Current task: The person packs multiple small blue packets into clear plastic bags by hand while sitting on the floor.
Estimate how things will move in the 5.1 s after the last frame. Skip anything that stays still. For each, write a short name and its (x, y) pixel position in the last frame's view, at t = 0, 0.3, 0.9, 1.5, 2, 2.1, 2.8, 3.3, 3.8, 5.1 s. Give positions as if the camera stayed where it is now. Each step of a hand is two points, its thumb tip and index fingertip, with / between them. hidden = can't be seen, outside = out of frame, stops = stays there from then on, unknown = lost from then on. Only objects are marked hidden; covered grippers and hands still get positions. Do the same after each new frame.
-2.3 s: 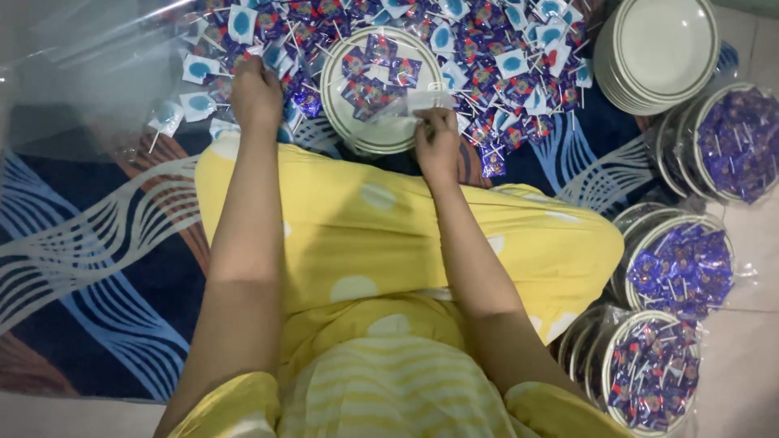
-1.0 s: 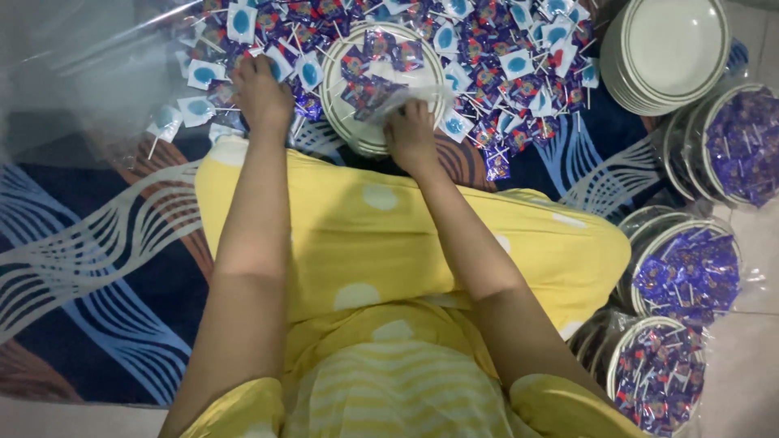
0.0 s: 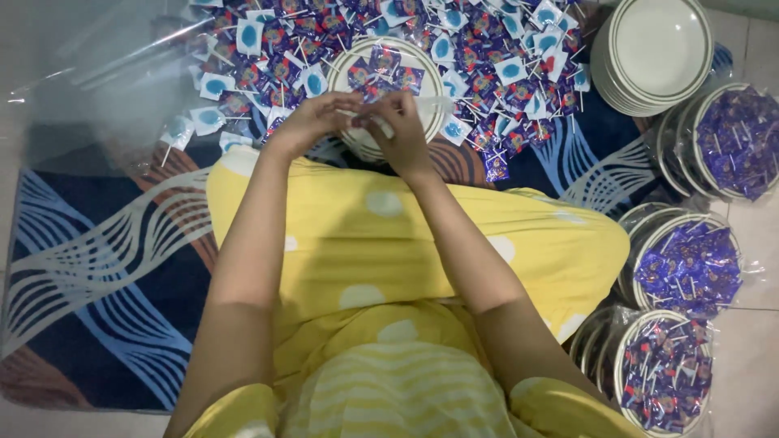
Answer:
clear plastic bag around a plate: (389, 95) (388, 97) (382, 79) stops
blue lollipop packet: (363, 112) (454, 123) (371, 98) (371, 94) hidden hidden hidden hidden hidden hidden
blue lollipop packet: hidden hidden hidden (299, 64) (365, 112) (368, 119) (358, 108) (390, 88) (399, 125) (377, 114)
left hand: (354, 123)/(360, 99) (296, 93)/(298, 80) (314, 91)/(307, 64) (293, 67)/(301, 59) (358, 120)/(364, 104) (357, 113)/(366, 104) (346, 122)/(344, 111) (313, 81)/(301, 47) (291, 100)/(297, 83) (368, 93)/(363, 88)
right hand: (362, 119)/(360, 109) (457, 126)/(480, 116) (385, 121)/(382, 125) (388, 124)/(386, 126) (381, 115)/(378, 104) (387, 119)/(384, 115) (382, 99)/(375, 88) (410, 88)/(408, 92) (399, 116)/(394, 118) (369, 105)/(369, 116)

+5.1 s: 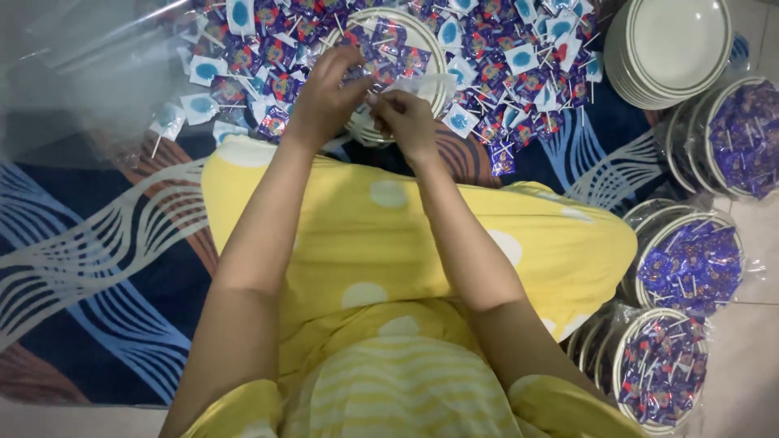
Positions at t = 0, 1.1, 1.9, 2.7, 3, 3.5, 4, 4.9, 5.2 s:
clear plastic bag around a plate: (392, 73) (384, 73) (388, 80) (388, 75) (384, 74) (395, 77) (403, 82) stops
blue lollipop packet: hidden hidden (362, 100) (397, 124) (418, 124) (410, 110) (408, 97) hidden hidden
blue lollipop packet: hidden hidden hidden hidden hidden hidden hidden (496, 131) (449, 138)
left hand: (370, 84)/(366, 80) (306, 81)/(297, 41) (359, 109)/(375, 100) (385, 149)/(391, 134) (374, 139)/(359, 91) (369, 131)/(374, 117) (345, 92)/(347, 71) (315, 98)/(308, 94) (299, 81)/(281, 79)
right hand: (371, 98)/(371, 108) (411, 95)/(409, 94) (429, 128)/(429, 125) (406, 123)/(405, 117) (452, 136)/(458, 135) (422, 112)/(426, 110) (417, 121)/(413, 118) (506, 128)/(502, 130) (462, 139)/(460, 133)

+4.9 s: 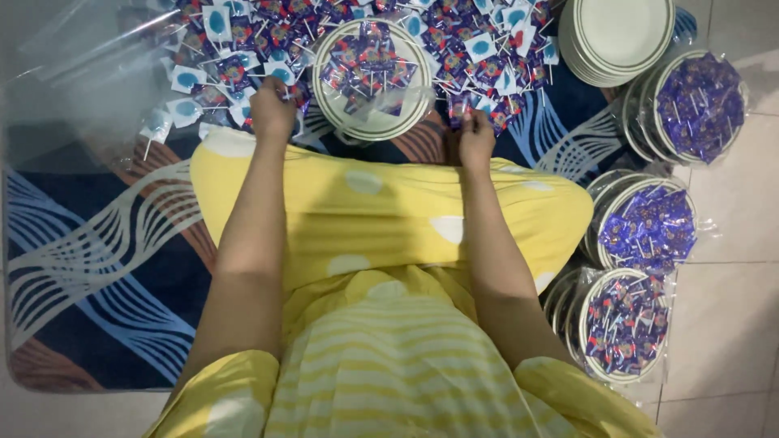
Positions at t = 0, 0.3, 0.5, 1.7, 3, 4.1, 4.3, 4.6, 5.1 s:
blue lollipop packet: (460, 117) (415, 125) (396, 106) hidden hidden hidden hidden hidden hidden
blue lollipop packet: hidden (268, 86) (273, 90) (328, 114) (372, 98) hidden hidden hidden hidden
blue lollipop packet: hidden hidden hidden hidden (301, 99) (404, 132) (396, 111) (388, 101) (390, 112)
left hand: (292, 96)/(285, 93) (276, 81)/(259, 81) (280, 85)/(261, 81) (316, 98)/(296, 97) (302, 96)/(291, 85) (243, 74)/(239, 76) (249, 89)/(245, 84) (267, 100)/(265, 80) (249, 93)/(254, 76)
right hand: (469, 113)/(466, 115) (427, 125)/(425, 119) (408, 128)/(407, 106) (333, 132)/(342, 108) (362, 115)/(364, 112) (420, 132)/(424, 132) (392, 113)/(398, 110) (385, 105)/(393, 96) (412, 122)/(414, 123)

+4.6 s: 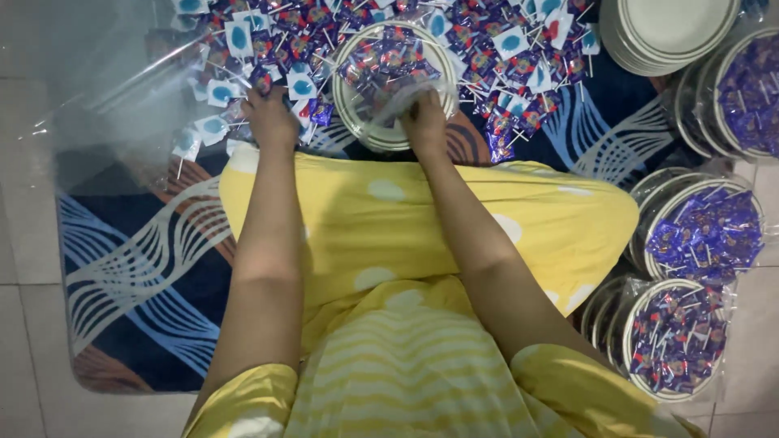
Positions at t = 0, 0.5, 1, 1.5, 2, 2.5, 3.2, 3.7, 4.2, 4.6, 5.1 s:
blue lollipop packet: hidden hidden hidden (296, 86) (337, 98) (419, 131) (385, 96) hidden hidden hidden hidden
blue lollipop packet: hidden hidden hidden hidden hidden hidden hidden hidden (293, 92) (326, 122) (359, 110)
left hand: (286, 113)/(283, 92) (267, 110)/(271, 93) (305, 100)/(278, 80) (312, 86)/(290, 82) (330, 105)/(330, 93) (339, 110)/(333, 100) (333, 105)/(329, 80) (313, 104)/(305, 75) (300, 93)/(296, 90) (351, 125)/(335, 125) (367, 126)/(363, 97)
right hand: (405, 111)/(413, 101) (433, 132)/(435, 134) (429, 144)/(432, 147) (422, 148)/(427, 145) (419, 138)/(420, 134) (433, 137)/(429, 128) (386, 99)/(388, 103) (502, 113)/(496, 102) (505, 102)/(525, 95) (518, 92)/(533, 94) (512, 103)/(527, 110)

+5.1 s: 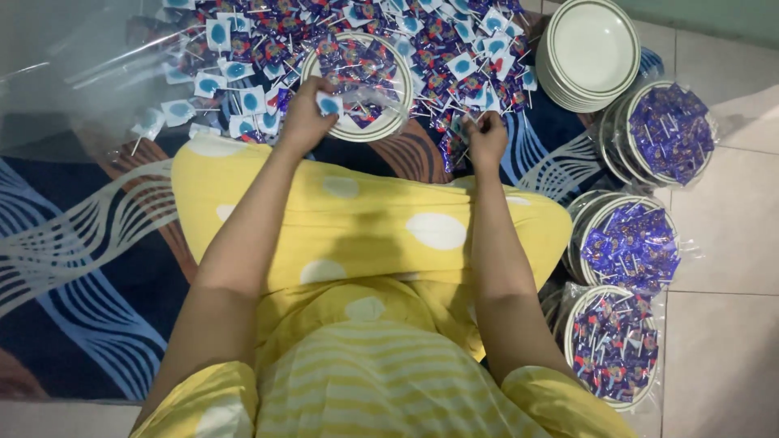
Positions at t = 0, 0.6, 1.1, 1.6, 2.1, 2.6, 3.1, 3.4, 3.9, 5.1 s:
blue lollipop packet: (329, 105) (361, 111) (363, 114) hidden hidden hidden hidden hidden hidden hidden
blue lollipop packet: (464, 127) (464, 132) (454, 131) (420, 132) (363, 113) (362, 115) hidden hidden hidden hidden
blue lollipop packet: hidden hidden hidden hidden hidden hidden hidden (262, 87) (344, 151) hidden
blue lollipop packet: hidden hidden hidden hidden hidden hidden hidden hidden (468, 124) (390, 136)
left hand: (335, 118)/(333, 90) (349, 125)/(354, 125) (359, 157)/(358, 128) (345, 117)/(342, 114) (279, 129)/(270, 106) (272, 116)/(267, 106) (274, 108)/(272, 91) (261, 86)/(256, 81) (348, 147)/(348, 135) (295, 99)/(301, 97)
right hand: (466, 119)/(478, 126) (461, 123)/(473, 126) (453, 122)/(465, 120) (431, 129)/(439, 120) (371, 138)/(366, 120) (380, 144)/(379, 133) (474, 136)/(469, 127) (451, 128)/(478, 111) (458, 131)/(464, 115) (396, 145)/(394, 140)

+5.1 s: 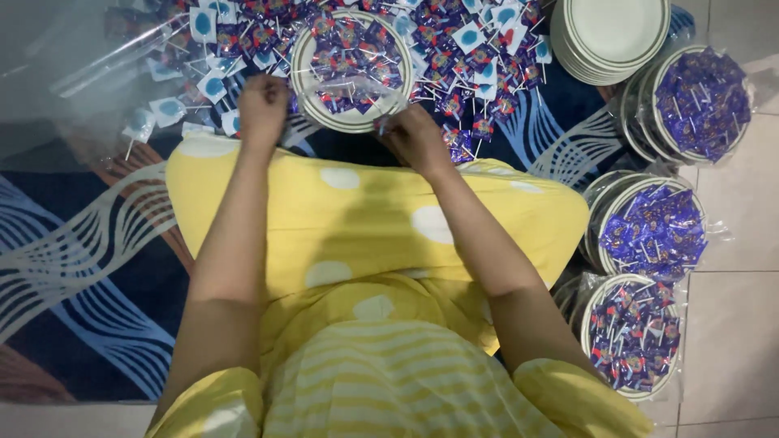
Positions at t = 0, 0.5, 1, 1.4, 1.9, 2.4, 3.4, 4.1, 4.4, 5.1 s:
blue lollipop packet: (385, 124) (365, 100) hidden hidden hidden hidden hidden hidden hidden hidden
blue lollipop packet: hidden hidden (246, 99) (294, 100) (332, 98) (347, 99) hidden hidden hidden hidden
blue lollipop packet: hidden hidden hidden hidden hidden (486, 88) (422, 115) (362, 101) (361, 99) hidden
left hand: (280, 88)/(286, 85) (254, 112)/(250, 93) (250, 112)/(242, 98) (296, 117)/(304, 88) (336, 109)/(315, 94) (335, 126)/(342, 110) (260, 93)/(256, 91) (249, 104)/(243, 82) (242, 108)/(226, 74) (264, 92)/(262, 81)
right hand: (392, 134)/(389, 129) (366, 132)/(375, 100) (431, 96)/(429, 86) (509, 87)/(503, 78) (482, 93)/(485, 80) (480, 100)/(489, 79) (428, 114)/(426, 108) (363, 128)/(372, 99) (371, 124)/(368, 104) (534, 87)/(533, 79)

